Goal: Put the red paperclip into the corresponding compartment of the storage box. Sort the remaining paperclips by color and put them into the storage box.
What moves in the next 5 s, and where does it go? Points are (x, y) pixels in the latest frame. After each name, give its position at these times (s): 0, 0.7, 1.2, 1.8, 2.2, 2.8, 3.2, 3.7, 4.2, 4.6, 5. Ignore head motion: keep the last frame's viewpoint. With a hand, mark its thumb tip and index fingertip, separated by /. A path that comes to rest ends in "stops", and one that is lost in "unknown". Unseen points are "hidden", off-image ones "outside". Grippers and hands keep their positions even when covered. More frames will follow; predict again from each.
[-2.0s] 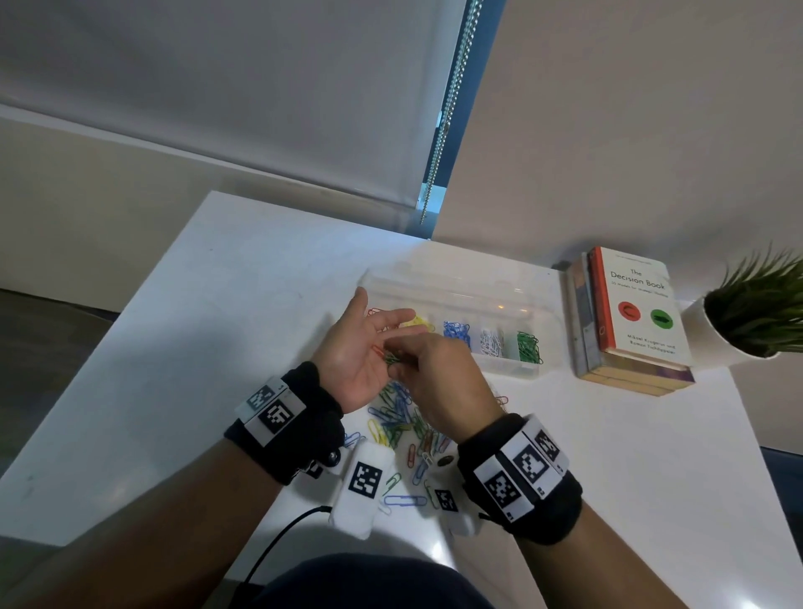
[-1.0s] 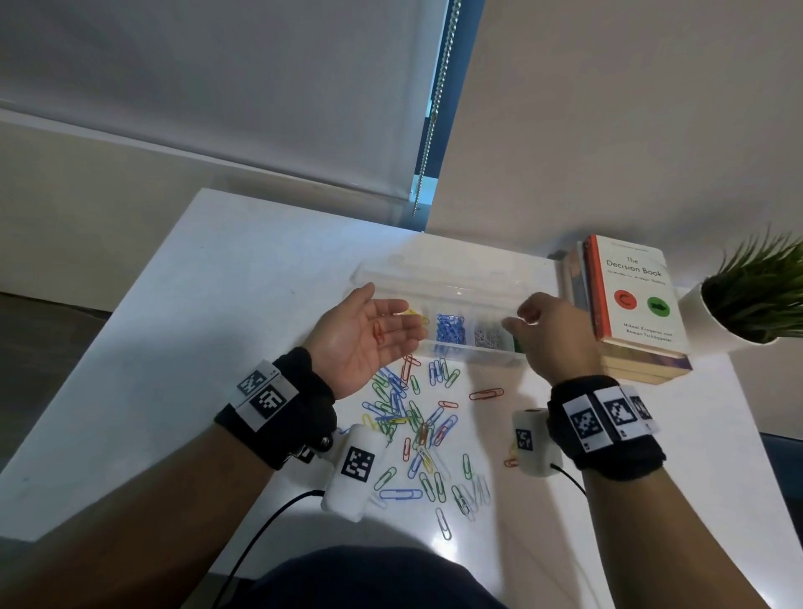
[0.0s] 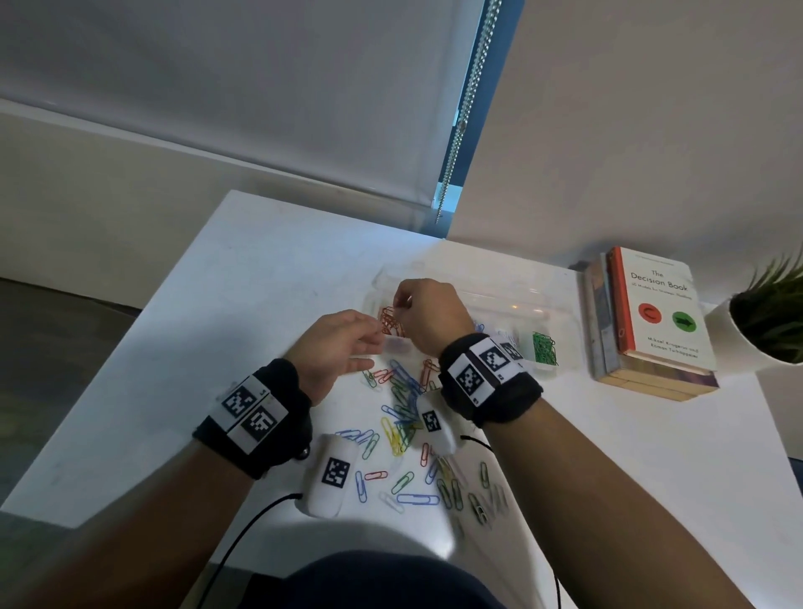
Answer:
bunch of mixed-color paperclips: (400, 404) (400, 404) (400, 404) (428, 443) (432, 442) (423, 419) (426, 427) (442, 370) (439, 374) (412, 373) (395, 363)
yellow paperclip: hidden hidden hidden hidden hidden hidden hidden hidden hidden (425, 329) (450, 303)
left hand: (376, 321)/(384, 329) (384, 385)/(383, 357) (410, 398)/(424, 359) (368, 520)/(399, 413) (404, 465)/(417, 398) (406, 379)/(416, 366) (409, 367)/(422, 366) (446, 343)/(475, 346) (443, 337)/(462, 346) (420, 338)/(441, 344) (401, 331)/(425, 341)
right hand: (405, 309)/(395, 312) (455, 412)/(462, 406) (485, 432)/(500, 426) (431, 457)/(427, 397) (463, 489)/(455, 425) (421, 422)/(408, 398) (438, 427)/(429, 417) (439, 367)/(429, 360) (425, 371)/(417, 342) (426, 333)/(425, 330) (444, 306)/(439, 303)

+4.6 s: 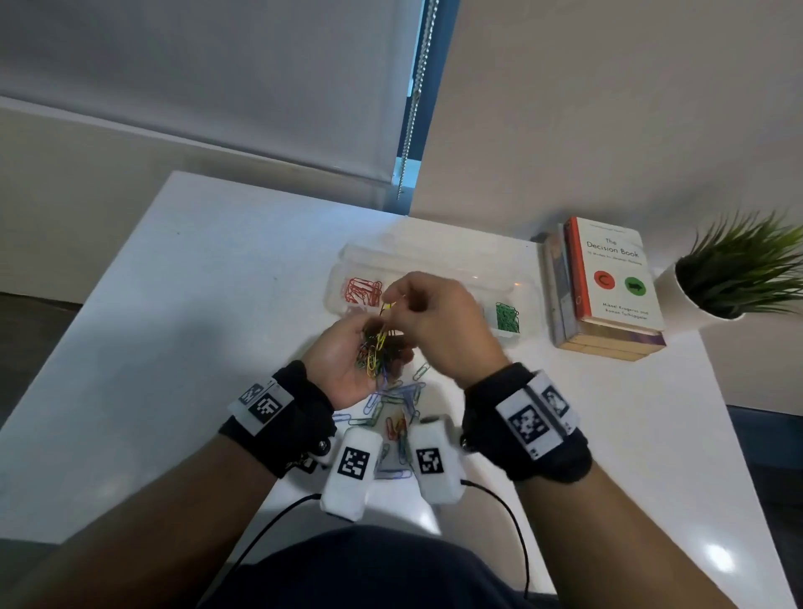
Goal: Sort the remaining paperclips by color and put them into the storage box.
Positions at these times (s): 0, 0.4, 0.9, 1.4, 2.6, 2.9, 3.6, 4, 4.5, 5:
bunch of mixed-color paperclips: (374, 352) (352, 336) (351, 318) (358, 325) (333, 321) (347, 322) (326, 320) (327, 316) (322, 322) (368, 316)
yellow paperclip: (386, 306) (412, 279) hidden hidden hidden hidden hidden hidden hidden hidden
red paperclip: hidden hidden hidden hidden hidden hidden (377, 300) (397, 283) hidden hidden
blue paperclip: hidden hidden hidden hidden hidden hidden (374, 310) (373, 307) (359, 308) (443, 295)
left hand: (384, 317)/(405, 322) (365, 311)/(389, 319) (371, 300)/(393, 301) (367, 301)/(392, 306) (355, 310)/(382, 318) (369, 313)/(379, 323) (369, 303)/(378, 314) (367, 314)/(373, 318) (350, 310)/(365, 318) (382, 307)/(394, 311)
right hand: (388, 311)/(386, 308) (407, 283)/(402, 281) (363, 341)/(358, 334) (408, 283)/(409, 292) (372, 293)/(374, 292) (377, 331)/(376, 326) (386, 289)/(392, 292) (409, 278)/(418, 282) (369, 265)/(372, 276) (447, 286)/(450, 293)

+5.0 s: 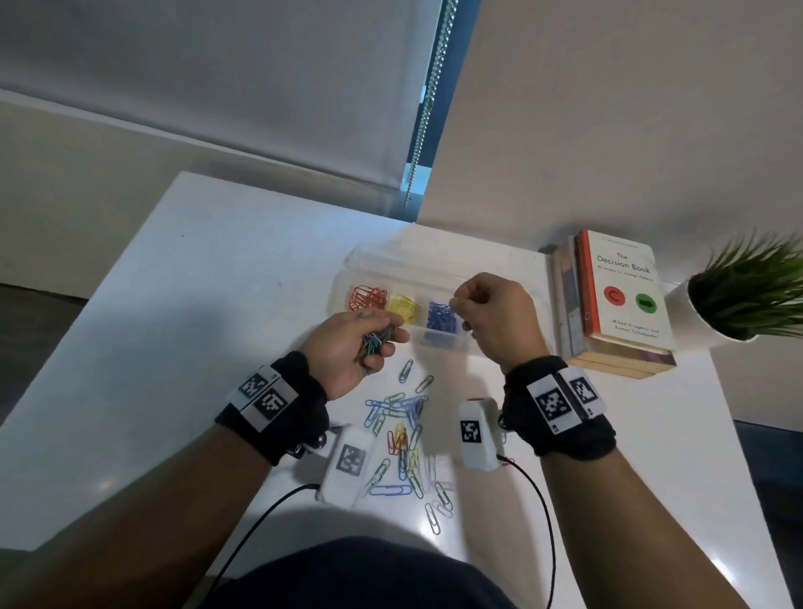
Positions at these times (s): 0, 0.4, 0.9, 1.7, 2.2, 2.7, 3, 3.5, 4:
bunch of mixed-color paperclips: (374, 342) (373, 337) (383, 345) (377, 343) (384, 344) (395, 357) (402, 358) (398, 353) (393, 351)
blue paperclip: hidden hidden (398, 339) (450, 305) hidden hidden hidden hidden hidden
left hand: (386, 318)/(399, 323) (378, 290)/(413, 314) (383, 294)/(416, 328) (376, 307)/(419, 318) (384, 308)/(434, 320) (387, 293)/(442, 329) (411, 310)/(443, 327) (403, 305)/(443, 325) (391, 291)/(443, 324)
right hand: (453, 300)/(456, 307) (450, 296)/(448, 291) (409, 339)/(413, 341) (463, 303)/(457, 307) (416, 329)/(407, 319) (387, 328)/(385, 319) (407, 320)/(404, 316) (504, 291)/(499, 293) (436, 305)/(432, 302)

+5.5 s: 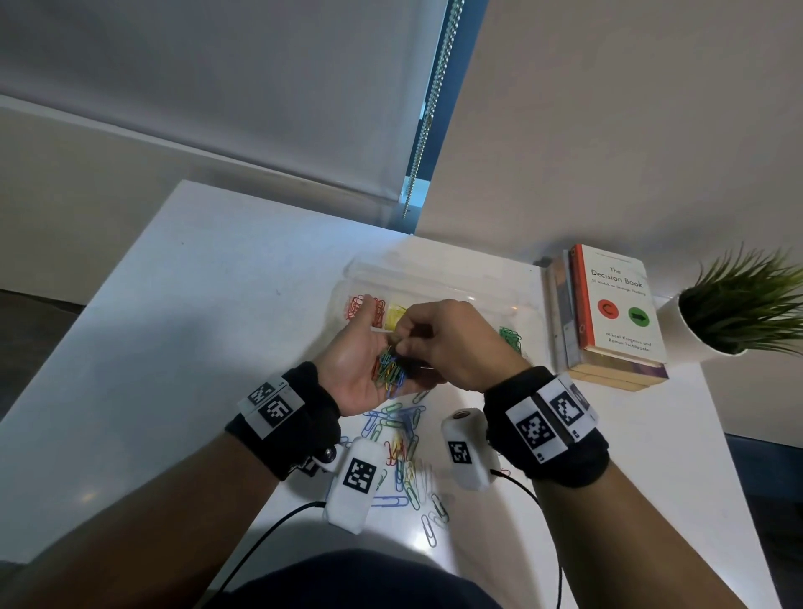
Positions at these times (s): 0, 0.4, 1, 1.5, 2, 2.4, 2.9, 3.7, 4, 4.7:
bunch of mixed-color paperclips: (388, 368) (388, 367) (395, 364) (393, 356) (388, 356) (405, 355) (414, 351) (409, 353) (402, 359) (388, 369)
green paperclip: hidden hidden (424, 324) (511, 319) hidden hidden hidden hidden hidden hidden
left hand: (375, 295)/(444, 339) (373, 295)/(441, 340) (410, 323)/(446, 346) (395, 302)/(438, 334) (393, 302)/(432, 333) (409, 302)/(445, 331) (416, 305)/(452, 334) (407, 300)/(453, 325) (403, 313)/(444, 331) (390, 319)/(433, 344)
right hand: (399, 346)/(397, 346) (395, 342)/(396, 344) (437, 327)/(441, 324) (520, 314)/(520, 318) (509, 316)/(495, 311) (507, 328)/(475, 325) (519, 328)/(492, 337) (474, 328)/(470, 320) (438, 354)/(424, 345) (457, 339)/(459, 345)

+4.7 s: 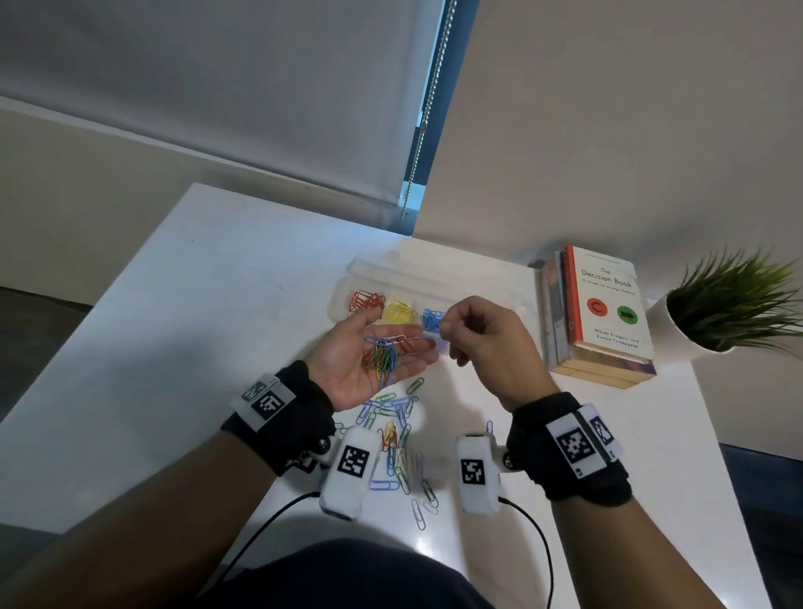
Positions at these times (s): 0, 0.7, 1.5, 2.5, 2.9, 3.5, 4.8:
bunch of mixed-color paperclips: (381, 357) (389, 363) (362, 336) (365, 328) (363, 329) (393, 335) (399, 338)
green paperclip: hidden hidden hidden hidden (446, 300) (519, 324) hidden
left hand: (384, 310)/(425, 334) (372, 296)/(438, 329) (351, 286)/(397, 310) (354, 278)/(399, 301) (353, 280)/(397, 300) (387, 286)/(428, 312) (406, 315)/(424, 306)
right hand: (446, 328)/(448, 333) (391, 338)/(383, 334) (454, 307)/(449, 305) (428, 318)/(436, 318) (460, 295)/(454, 302) (530, 324)/(528, 332) (410, 353)/(419, 343)

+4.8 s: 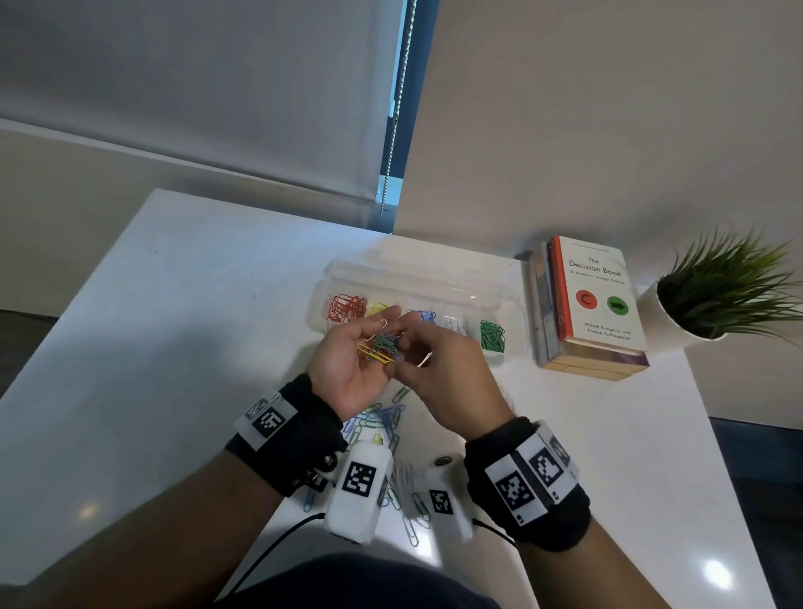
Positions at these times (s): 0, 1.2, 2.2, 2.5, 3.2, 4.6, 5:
bunch of mixed-color paperclips: (379, 348) (373, 363) (372, 362) (373, 371) (364, 352) (322, 365) (339, 370)
blue paperclip: hidden (417, 333) (419, 351) (418, 352) (431, 327) hidden hidden
left hand: (385, 323)/(404, 311) (394, 324)/(405, 326) (401, 323)/(420, 338) (411, 347)/(418, 351) (384, 328)/(386, 335) (303, 297)/(369, 326) (329, 299)/(393, 326)
right hand: (391, 364)/(399, 354) (440, 329)/(435, 333) (432, 332)/(422, 337) (427, 331)/(421, 332) (446, 327)/(442, 323) (342, 340)/(332, 337) (352, 340)/(344, 343)

